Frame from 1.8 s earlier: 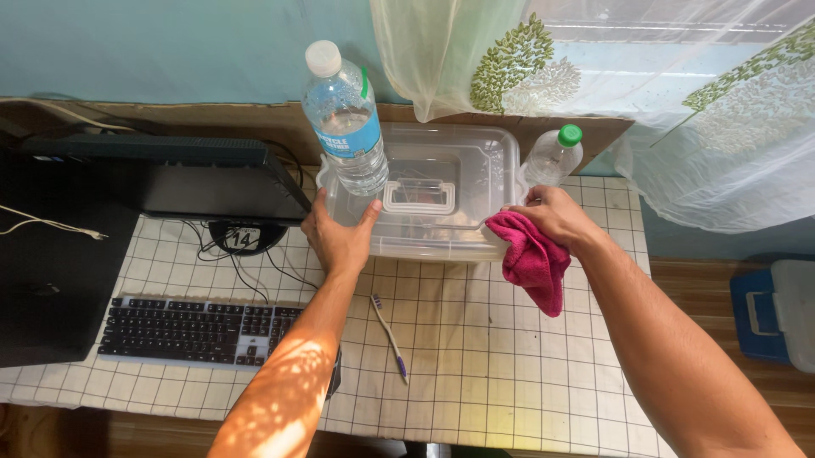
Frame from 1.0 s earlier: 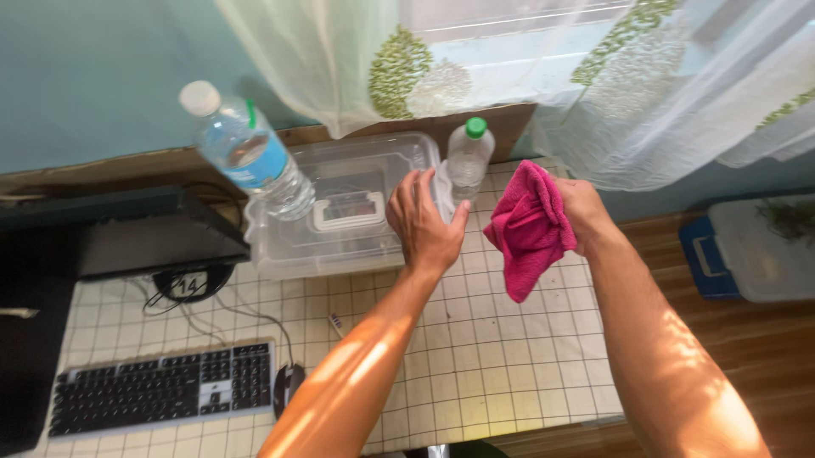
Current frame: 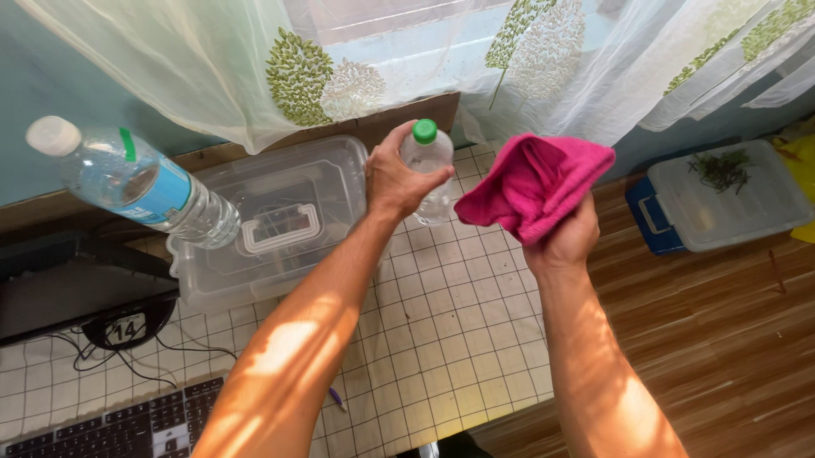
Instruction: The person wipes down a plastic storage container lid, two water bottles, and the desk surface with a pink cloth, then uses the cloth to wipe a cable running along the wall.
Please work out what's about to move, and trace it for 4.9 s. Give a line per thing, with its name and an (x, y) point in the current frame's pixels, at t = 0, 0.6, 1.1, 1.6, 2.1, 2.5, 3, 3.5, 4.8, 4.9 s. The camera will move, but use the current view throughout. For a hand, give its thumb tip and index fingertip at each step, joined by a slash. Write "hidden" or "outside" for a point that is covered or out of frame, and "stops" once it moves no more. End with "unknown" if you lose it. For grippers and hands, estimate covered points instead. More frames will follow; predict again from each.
pink cloth: (537, 184) (461, 180) (455, 214) (464, 289) (474, 303) (485, 281) (461, 292) (492, 141) (436, 195) (433, 161)
clear water bottle with green cap: (429, 172) (432, 192) (429, 225) (433, 226) (436, 229) (419, 208) (384, 186) (449, 252) (409, 243) (412, 247)
left hand: (449, 174)/(417, 125) (445, 158)/(427, 116) (423, 184)/(412, 132) (390, 162)/(394, 110) (366, 192)/(402, 124) (439, 216)/(385, 177) (395, 199)/(379, 160) (457, 271)/(447, 213) (409, 253)/(415, 217) (411, 261)/(423, 226)
right hand: (590, 175)/(560, 150) (471, 146)/(482, 105) (467, 168)/(464, 136) (468, 231)/(440, 226) (506, 251)/(468, 238) (521, 252)/(483, 230) (467, 269)/(477, 219) (507, 88)/(470, 82) (446, 172)/(447, 119) (442, 123)/(427, 115)

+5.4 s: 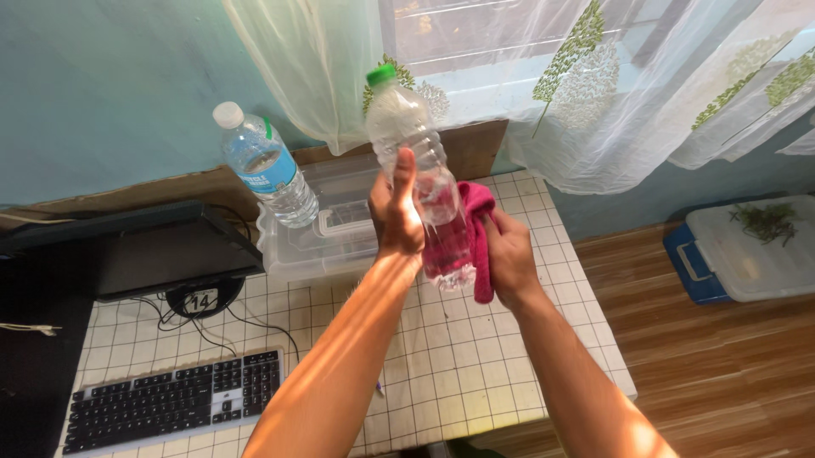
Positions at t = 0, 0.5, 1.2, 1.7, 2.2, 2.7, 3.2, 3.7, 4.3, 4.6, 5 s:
pink cloth: (474, 235) (484, 266) (480, 249) (472, 130) (457, 225) (439, 224) (449, 192) (461, 212) (469, 268) (431, 286) (360, 317)
clear water bottle with green cap: (422, 181) (429, 189) (412, 188) (464, 215) (413, 178) (402, 132) (381, 131) (382, 141) (391, 170) stops
left hand: (403, 154)/(424, 151) (384, 187)/(420, 171) (405, 179)/(408, 173) (453, 209)/(463, 193) (413, 171)/(406, 156) (430, 149)/(388, 119) (413, 150)/(361, 120) (414, 160)/(362, 132) (397, 198)/(342, 173) (384, 257)/(356, 227) (343, 326)/(327, 310)
right hand: (481, 211)/(463, 222) (503, 240)/(476, 220) (513, 235)/(493, 214) (479, 102)/(467, 81) (466, 206)/(448, 195) (447, 192)/(434, 178) (446, 174)/(439, 151) (461, 190)/(459, 171) (468, 255)/(474, 234) (439, 298)/(432, 268) (361, 317)/(375, 287)

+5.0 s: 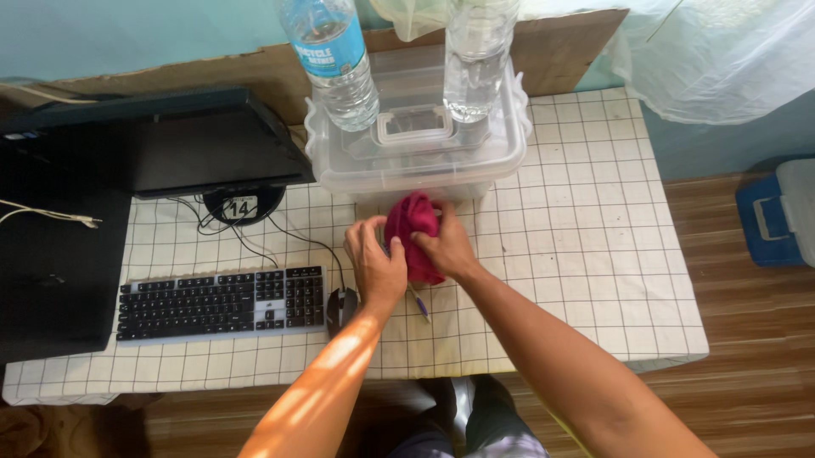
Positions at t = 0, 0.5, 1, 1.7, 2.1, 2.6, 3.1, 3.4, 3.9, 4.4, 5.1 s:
pink cloth: (414, 233) (408, 223) (477, 232) (475, 268) (610, 246) (523, 322) (723, 284) (569, 283) (727, 230) (537, 318) (609, 302)
purple and white toothbrush: (418, 300) (409, 284) (390, 274) (367, 272) (371, 284) stops
left hand: (398, 239)/(383, 221) (418, 274)/(398, 255) (406, 288)/(394, 257) (421, 292)/(405, 259) (448, 284)/(435, 255) (466, 276)/(446, 259) (512, 284)/(487, 256) (514, 282)/(498, 255) (516, 284)/(498, 253) (493, 283)/(485, 259) (497, 307)/(481, 282)
right hand: (416, 233)/(432, 202) (400, 237)/(408, 210) (480, 240)/(485, 209) (483, 275)/(478, 246) (613, 247)/(629, 216) (527, 328)/(524, 297) (722, 286)/(739, 257) (575, 291)/(570, 258) (729, 228)/(742, 206) (540, 331)/(543, 293) (615, 310)/(615, 274)

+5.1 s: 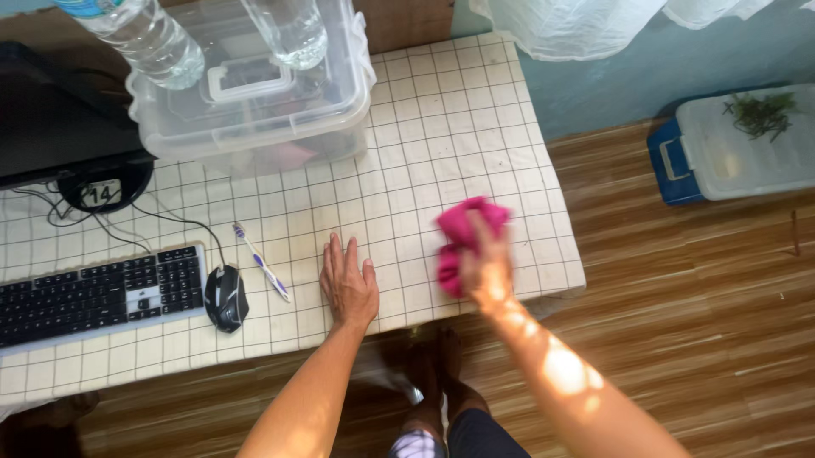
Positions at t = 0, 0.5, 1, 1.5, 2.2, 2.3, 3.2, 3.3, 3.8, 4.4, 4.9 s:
pink cloth: (465, 239) (479, 251) (494, 190) (433, 228) (573, 141) (560, 126) (379, 114) (385, 110) (378, 137) (527, 90) (411, 120)
left hand: (368, 262)/(351, 239) (374, 267)/(351, 241) (414, 243)/(391, 216) (401, 228)/(379, 203) (416, 212)/(388, 184) (417, 211)/(388, 183) (395, 171)/(361, 145) (393, 170)/(361, 147) (390, 172)/(354, 152) (400, 175)/(360, 155) (408, 169)/(371, 148)
right hand: (472, 247)/(467, 211) (488, 259)/(482, 227) (497, 208)/(490, 167) (416, 256)/(426, 206) (561, 147)/(577, 112) (559, 134)/(574, 103) (378, 129)/(372, 102) (390, 119)/(379, 105) (390, 152)/(371, 141) (531, 85)/(531, 76) (416, 144)/(415, 108)

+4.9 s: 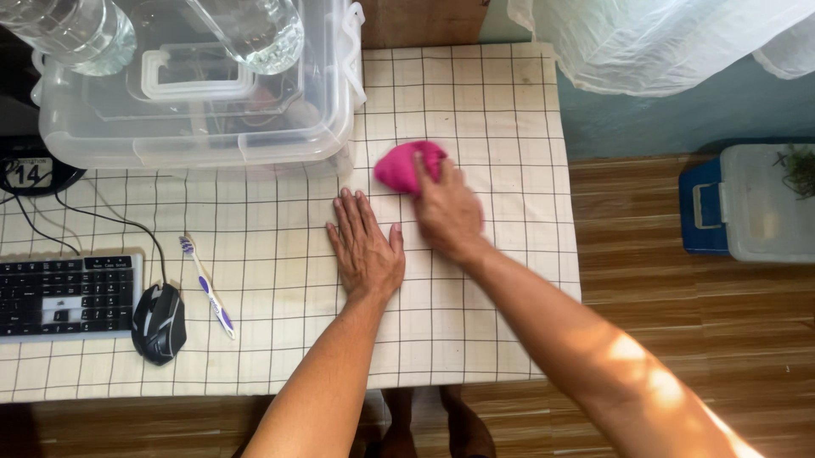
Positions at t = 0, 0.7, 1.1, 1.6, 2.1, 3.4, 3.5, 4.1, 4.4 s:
pink cloth: (409, 168) (411, 124) (485, 93) (400, 95) (461, 62) (557, 96) (488, 88) (598, 103) (495, 115)
left hand: (396, 225)/(356, 192) (400, 209)/(370, 170) (405, 202)/(369, 167) (409, 200)/(370, 165) (404, 199)/(364, 163) (408, 202)/(369, 165) stops
right hand: (411, 198)/(417, 154) (414, 151)/(421, 110) (490, 100)/(507, 78) (402, 119)/(407, 84) (463, 84)/(464, 57) (553, 104)/(567, 76) (483, 105)/(487, 80) (588, 113)/(606, 81) (489, 141)/(499, 104)

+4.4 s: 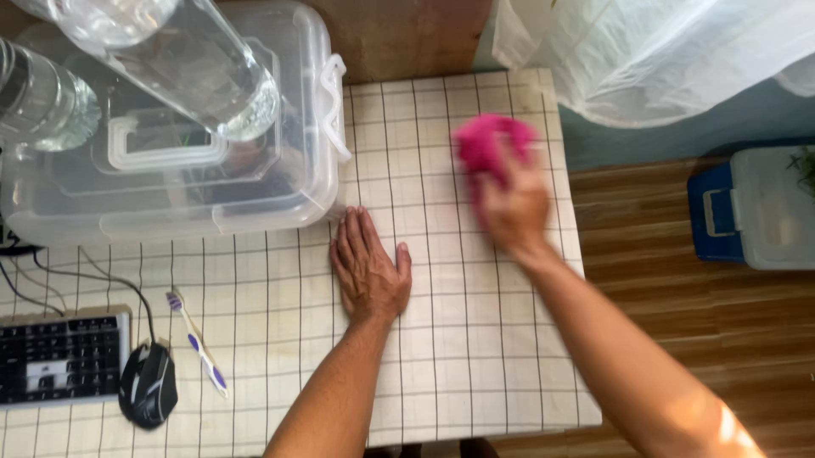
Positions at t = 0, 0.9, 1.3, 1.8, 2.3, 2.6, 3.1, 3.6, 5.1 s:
pink cloth: (490, 149) (466, 141) (452, 137) (424, 194) (572, 135) (369, 103) (524, 94) (432, 140) (494, 261)
left hand: (403, 245)/(360, 207) (400, 244)/(356, 208) (406, 245)/(362, 208) (398, 247)/(359, 211) (402, 247)/(362, 208) (400, 247)/(364, 209) (401, 245)/(363, 206) (406, 245)/(368, 207) (393, 283)/(363, 248)
right hand: (485, 178)/(495, 137) (467, 165)/(481, 106) (441, 167)/(453, 118) (433, 223)/(424, 184) (560, 148)/(585, 117) (358, 127)/(360, 89) (531, 99)/(537, 84) (436, 159)/(443, 122) (496, 283)/(504, 238)

